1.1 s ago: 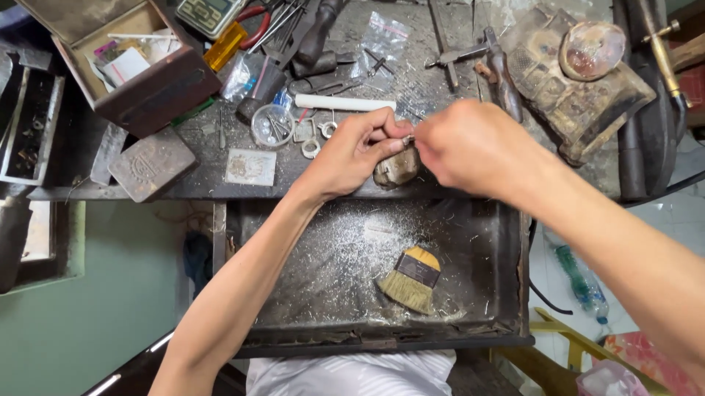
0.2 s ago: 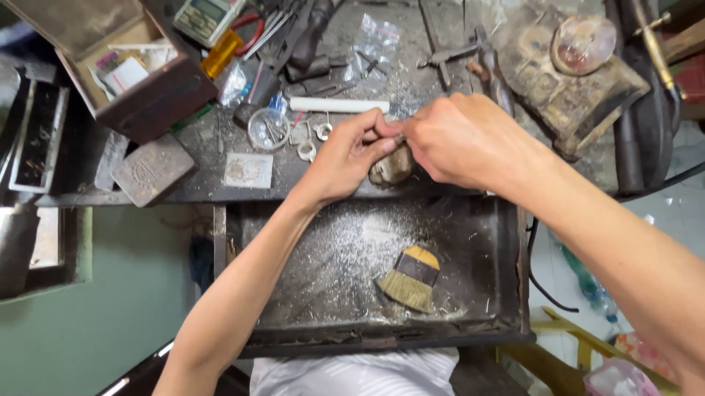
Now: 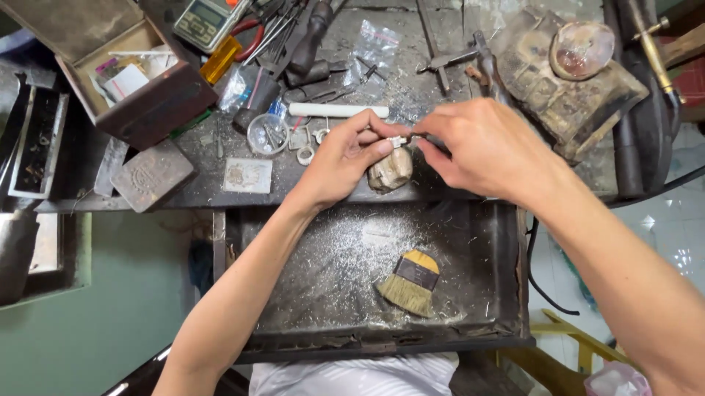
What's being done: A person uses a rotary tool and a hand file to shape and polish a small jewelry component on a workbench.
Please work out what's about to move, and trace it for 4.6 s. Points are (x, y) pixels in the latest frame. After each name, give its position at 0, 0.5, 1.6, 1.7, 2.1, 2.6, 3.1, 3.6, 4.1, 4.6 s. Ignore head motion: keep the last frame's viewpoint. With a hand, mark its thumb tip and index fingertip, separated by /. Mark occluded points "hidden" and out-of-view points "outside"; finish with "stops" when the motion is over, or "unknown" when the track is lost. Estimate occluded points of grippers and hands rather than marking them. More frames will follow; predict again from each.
left hand: (393, 143)/(396, 136) (395, 139)/(402, 119) (396, 146)/(395, 145) stops
right hand: (423, 143)/(430, 144) (419, 140)/(410, 135) (416, 150)/(429, 159) (417, 150)/(431, 159) (417, 151)/(436, 159) (418, 147)/(440, 156) (420, 154)/(439, 161) stops

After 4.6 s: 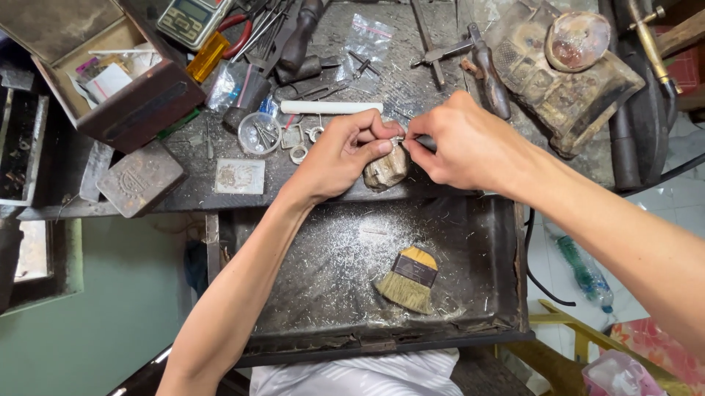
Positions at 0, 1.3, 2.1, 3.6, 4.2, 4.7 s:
small silver ring: (397, 139) (394, 140) (390, 136) (313, 126) (294, 127) (298, 128)
small hand tool with dark handle: (423, 141) hidden outside stops
left hand: (393, 143)/(394, 142) (392, 144)/(391, 142) (388, 138)/(388, 127) (319, 136)/(293, 112) (298, 136)/(275, 123) (301, 135)/(281, 123)
right hand: (415, 145)/(434, 160) (414, 142)/(432, 145) (432, 52)/(419, 61) (371, 228)/(336, 159) (373, 234)/(354, 209) (369, 214)/(329, 171)

